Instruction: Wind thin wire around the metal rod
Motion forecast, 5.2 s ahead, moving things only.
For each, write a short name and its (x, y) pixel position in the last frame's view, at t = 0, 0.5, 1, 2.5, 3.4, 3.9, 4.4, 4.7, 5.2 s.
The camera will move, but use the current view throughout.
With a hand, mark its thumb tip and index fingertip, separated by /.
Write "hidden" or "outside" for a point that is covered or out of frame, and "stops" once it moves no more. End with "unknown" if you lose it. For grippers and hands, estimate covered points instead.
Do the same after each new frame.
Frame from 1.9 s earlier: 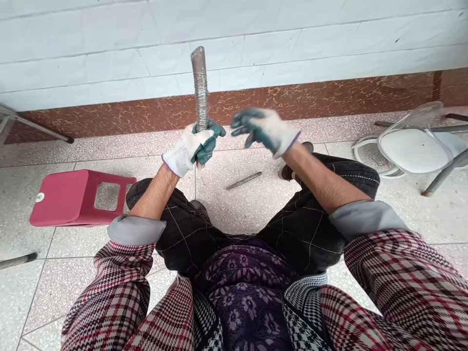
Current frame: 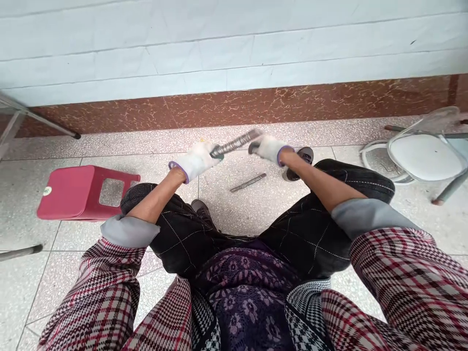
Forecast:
wire-wrapped metal rod: (225, 149) (226, 177) hidden (226, 94) (233, 91) (234, 101) (234, 109) (231, 103) (229, 104)
metal rod wire spool: hidden (250, 182) (245, 185) (236, 165) (245, 145) (245, 149) (243, 155) (244, 153) (245, 149)
left hand: (218, 159)/(215, 160) (223, 172)/(218, 169) unknown

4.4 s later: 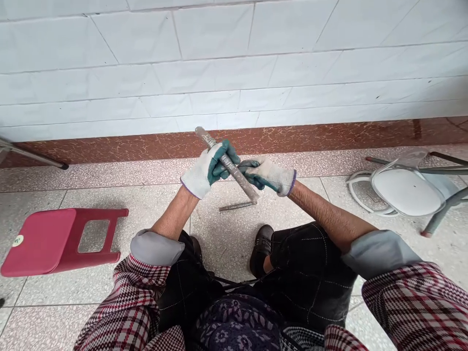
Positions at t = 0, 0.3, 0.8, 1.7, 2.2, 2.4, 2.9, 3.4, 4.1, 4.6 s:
wire-wrapped metal rod: (227, 163) (224, 155) (221, 159) (220, 153) (222, 152) (220, 156) (216, 148) (218, 152) (220, 157) (224, 166)
metal rod wire spool: (237, 206) (238, 204) (239, 200) (238, 197) (234, 202) (241, 198) (234, 199) (239, 195) (245, 189) (249, 200)
left hand: (230, 138)/(230, 154) (238, 157)/(233, 160) (227, 138)/(226, 151) (232, 148)/(229, 153) (212, 130)/(220, 142) (223, 137)/(224, 149) (213, 129)/(218, 139) unknown
right hand: (238, 173)/(238, 177) (240, 172)/(237, 175) (238, 172)/(237, 175) (246, 162)/(241, 166) (226, 177)/(224, 181) (240, 164)/(239, 168) (224, 178)/(221, 183) (231, 177)/(226, 178) (232, 175)/(234, 180) (243, 176)/(240, 178)

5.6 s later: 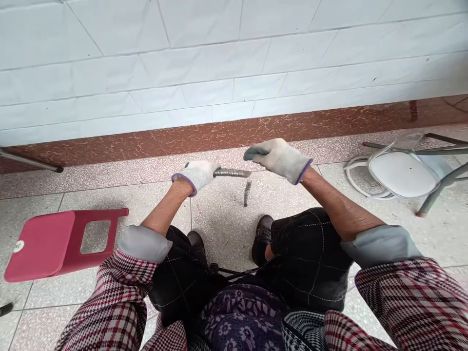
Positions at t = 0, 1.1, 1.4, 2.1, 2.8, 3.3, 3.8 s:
wire-wrapped metal rod: (219, 172) (228, 157) (211, 166) (219, 146) (231, 172) (209, 149) hidden
metal rod wire spool: (247, 193) (258, 209) (236, 200) (233, 182) (243, 198) (237, 203) (231, 202)
left hand: (219, 176)/(217, 175) (231, 177)/(230, 175) (206, 171)/(207, 171) (225, 157)/(228, 157) (229, 175)/(230, 170) (213, 150)/(217, 149) unknown
right hand: (247, 159)/(242, 161) (241, 175)/(238, 178) (237, 182)/(237, 182) (236, 173)/(230, 177) (252, 149)/(248, 153) (236, 171)/(228, 174) (246, 162)/(240, 165)

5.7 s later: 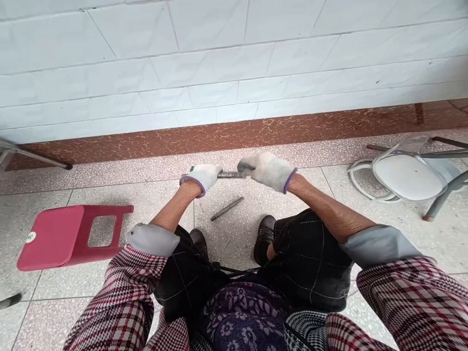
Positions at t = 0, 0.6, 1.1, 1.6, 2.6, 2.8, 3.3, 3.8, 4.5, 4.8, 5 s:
wire-wrapped metal rod: (222, 175) (215, 162) (220, 155) (234, 182) (202, 153) (212, 173) (210, 156) (227, 167) (206, 146) (222, 147) (247, 153)
metal rod wire spool: (227, 209) (233, 216) (236, 215) (239, 217) (253, 231) (257, 234) (249, 234) (256, 243) (255, 233) (254, 242) (258, 247)
thin wire: hidden hidden hidden hidden hidden hidden (229, 161) (228, 156) (227, 149) hidden hidden
left hand: (218, 179)/(220, 179) (213, 170)/(216, 170) (226, 166)/(228, 163) (228, 183)/(233, 183) (213, 160)/(212, 152) (214, 183)/(215, 174) (215, 142)/(224, 158) (229, 178)/(229, 167) (220, 148)/(209, 141) (236, 156)/(222, 145) (247, 167)/(244, 152)
right hand: (241, 171)/(240, 175) (236, 179)/(234, 181) (243, 169)/(239, 172) (250, 164)/(246, 168) (254, 167)/(245, 172) (252, 165)/(244, 170) (243, 175)/(235, 176) (248, 171)/(246, 170) (238, 165)/(227, 165) (243, 175)/(229, 150) (242, 167)/(235, 160)

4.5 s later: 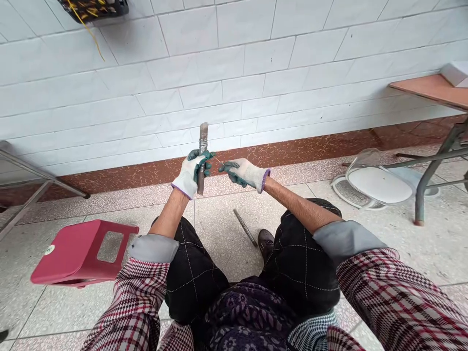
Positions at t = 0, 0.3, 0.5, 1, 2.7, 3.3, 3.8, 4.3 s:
wire-wrapped metal rod: (203, 158) (213, 158) (232, 163) (236, 161) (229, 168) (228, 184) (224, 164) (226, 186)
metal rod wire spool: (246, 227) (242, 229) (243, 229) (245, 225) (260, 235) (233, 225) (234, 219) (242, 218)
thin wire: (217, 161) hidden hidden hidden hidden (235, 174) stops
left hand: (211, 158)/(205, 155) (223, 164)/(213, 158) (232, 172)/(229, 162) (232, 170)/(231, 166) (225, 175)/(227, 167) (220, 183)/(226, 182) (225, 174)/(224, 170) (220, 187)/(223, 185)
right hand: (226, 173)/(219, 174) (227, 174)/(219, 161) (224, 166)/(222, 166) (232, 155)/(234, 164) (236, 184)/(231, 186) (245, 167)/(241, 170) (238, 185)/(233, 187) (248, 164)/(245, 167)

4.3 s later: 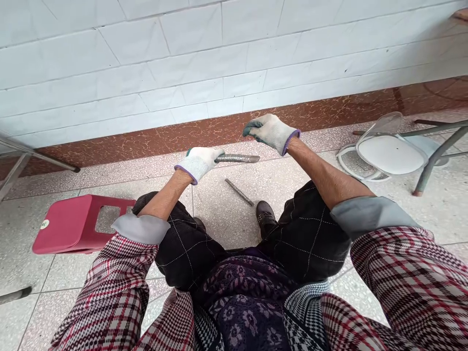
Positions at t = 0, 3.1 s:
metal rod wire spool: (239, 192) (272, 180)
left hand: (216, 160)/(219, 158) (221, 168)/(222, 168)

